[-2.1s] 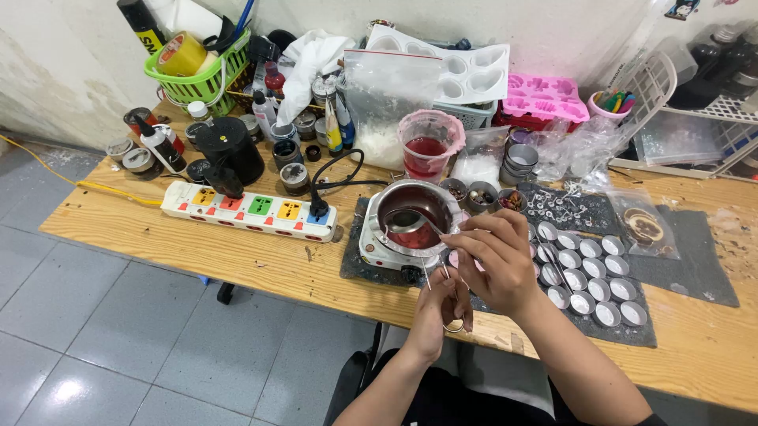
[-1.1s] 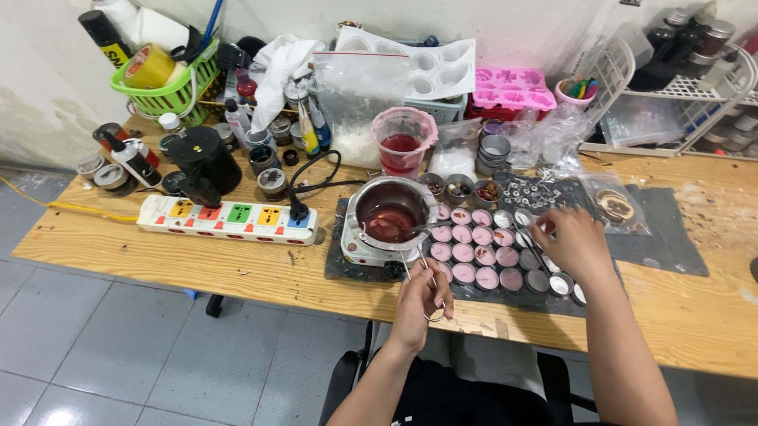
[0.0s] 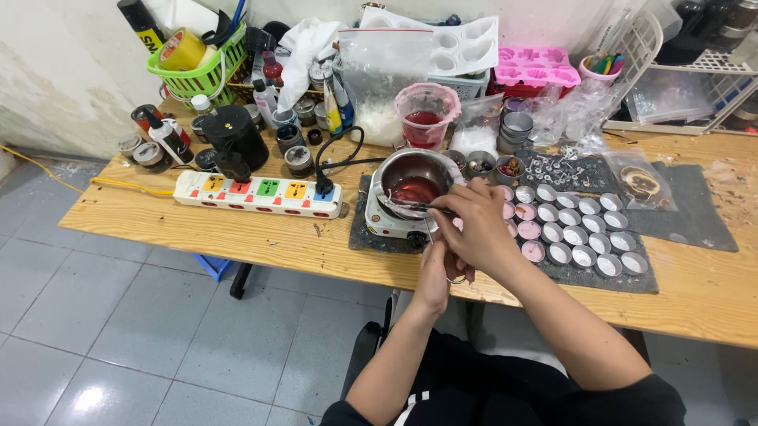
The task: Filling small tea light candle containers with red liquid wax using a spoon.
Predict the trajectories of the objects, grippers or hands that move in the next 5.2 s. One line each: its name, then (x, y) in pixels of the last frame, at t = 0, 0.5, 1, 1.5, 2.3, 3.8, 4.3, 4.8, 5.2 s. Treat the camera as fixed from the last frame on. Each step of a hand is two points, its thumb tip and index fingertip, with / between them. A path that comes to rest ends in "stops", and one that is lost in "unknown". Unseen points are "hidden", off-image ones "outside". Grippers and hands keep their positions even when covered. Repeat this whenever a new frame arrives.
metal tweezers: (417, 207) (530, 176) (597, 158) (603, 159) (569, 173) (538, 127) (607, 140) (601, 143) (607, 143)
left hand: (441, 234)/(463, 244) (444, 233)/(456, 238) (453, 236)/(465, 240) (450, 235)/(462, 239) (449, 232)/(463, 237) (441, 236)/(455, 238) (437, 229)/(454, 231) stops
right hand: (431, 215)/(436, 210) (535, 189)/(536, 190) (597, 170)/(600, 173) (605, 169)/(611, 169) (554, 181)/(561, 173) (530, 137)/(535, 128) (600, 149)/(607, 141) (590, 155)/(595, 146) (597, 151)/(601, 145)

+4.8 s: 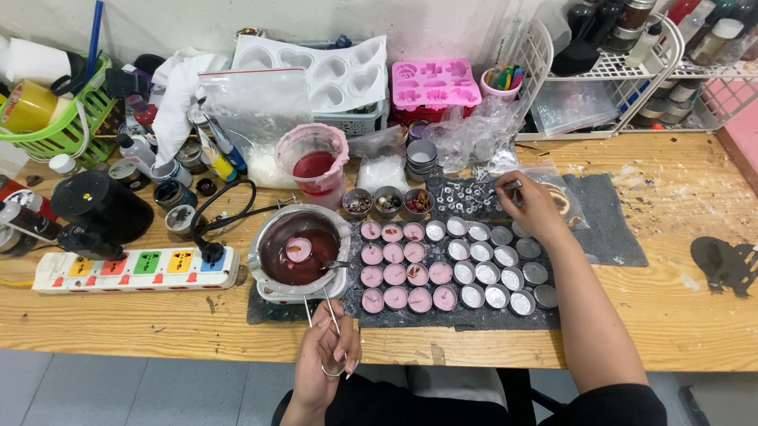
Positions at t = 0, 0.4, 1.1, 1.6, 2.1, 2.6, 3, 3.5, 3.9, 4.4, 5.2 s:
metal tweezers: (502, 187) (510, 184) (498, 192) (509, 195) (514, 193) (511, 197) (519, 190) (516, 194) (517, 187) (520, 189) (492, 198)
right hand: (498, 194)/(502, 183) (506, 187)/(509, 180) (500, 200)/(501, 190) (505, 201)/(509, 191) (510, 195)/(516, 188) (503, 201)/(507, 194) (513, 192)/(519, 187) (515, 196)/(519, 188) (517, 187)/(522, 184) (518, 190)/(523, 185) (490, 205)/(491, 195)

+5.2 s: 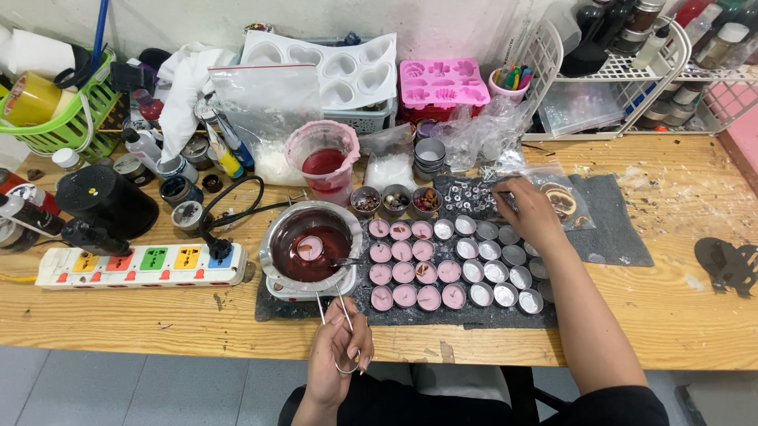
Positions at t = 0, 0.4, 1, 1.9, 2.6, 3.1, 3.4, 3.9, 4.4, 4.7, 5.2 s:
metal spoon: (349, 260) (349, 260) (349, 260) (349, 260) (336, 249) (357, 243) (353, 234) (331, 239) (331, 243) (321, 256) (320, 251)
metal tweezers: (499, 193) (520, 185) (518, 189) (474, 260) (463, 282) stops
right hand: (496, 200)/(498, 190) (517, 188)/(521, 182) (516, 198)/(521, 187) (476, 271)/(489, 274) (335, 249)/(331, 235) (369, 220)/(364, 228) (385, 204)/(375, 211) (344, 242)/(338, 238) (345, 247)/(339, 240) (334, 260)/(329, 255) (335, 279)/(317, 263)

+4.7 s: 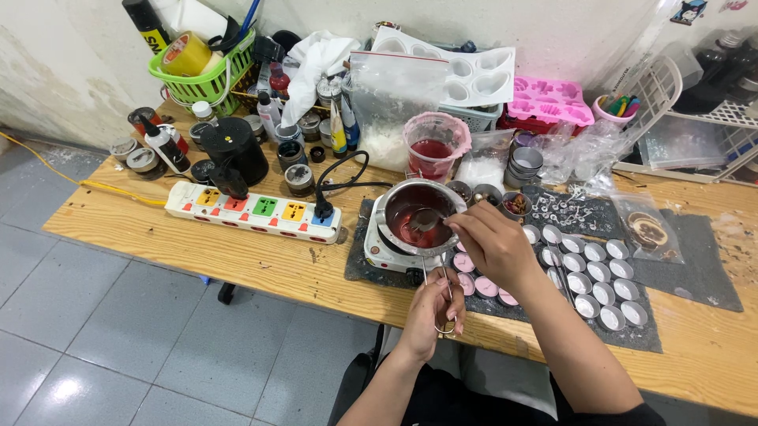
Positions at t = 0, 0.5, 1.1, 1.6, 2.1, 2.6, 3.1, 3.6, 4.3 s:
right hand: (454, 225)/(453, 218) (447, 243)/(436, 225) (455, 258)/(437, 235) (456, 223)/(449, 216) (457, 243)/(450, 230) (452, 242)/(443, 229) stops

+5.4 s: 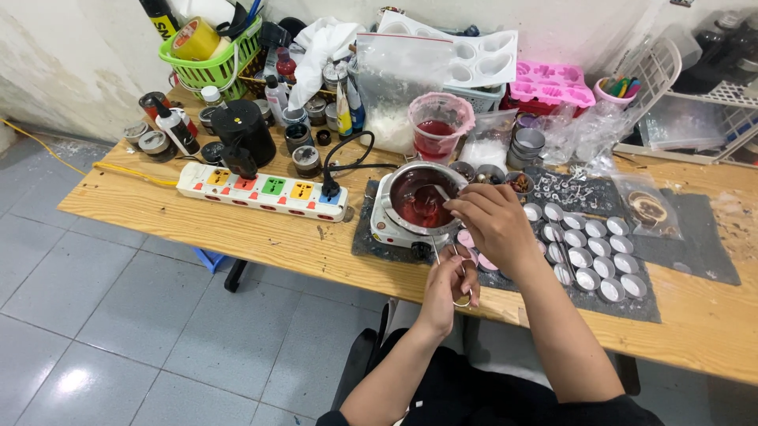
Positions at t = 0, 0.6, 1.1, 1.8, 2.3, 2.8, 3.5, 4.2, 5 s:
metal spoon: (442, 194) (430, 253) (450, 228) (468, 239) (471, 240) (473, 248) (501, 254) stops
metal tweezers: (564, 256) (564, 256) (564, 256) (564, 256) (564, 256) (564, 256) (564, 233) (564, 205) (428, 195)
right hand: (454, 214)/(448, 204) (454, 228)/(444, 215) (486, 188)/(475, 189) (467, 213)/(462, 204) (473, 203)/(466, 204) (475, 201)/(468, 205) (553, 198)/(558, 196) (567, 224)/(575, 216) (442, 198)/(446, 196)

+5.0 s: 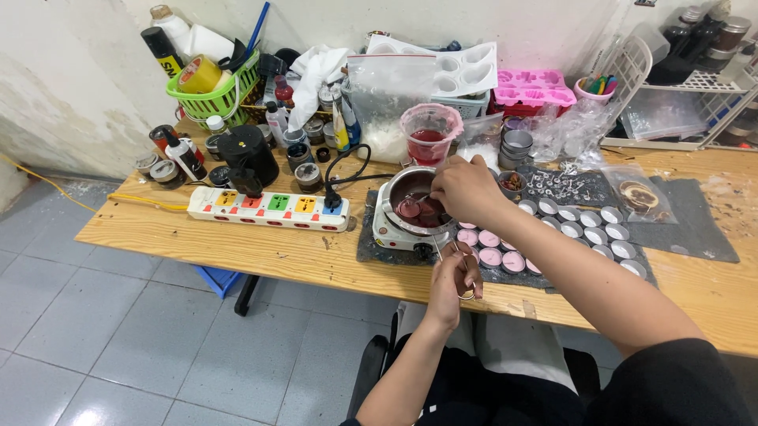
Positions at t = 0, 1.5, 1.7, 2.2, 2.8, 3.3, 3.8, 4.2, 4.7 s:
metal tweezers: (424, 198) (437, 193) (437, 194) (467, 216) (475, 216) stops
tea light tin with pink wax: (409, 208) (422, 204) (421, 204) (440, 217) (448, 210) stops
right hand: (436, 197)/(440, 195) (448, 192)/(456, 189) (460, 203)/(460, 203) (484, 230)/(485, 224) (490, 230)/(490, 223) (485, 230)/(487, 224) (484, 230)/(486, 224) (485, 229)/(488, 223) (490, 232)/(491, 224)

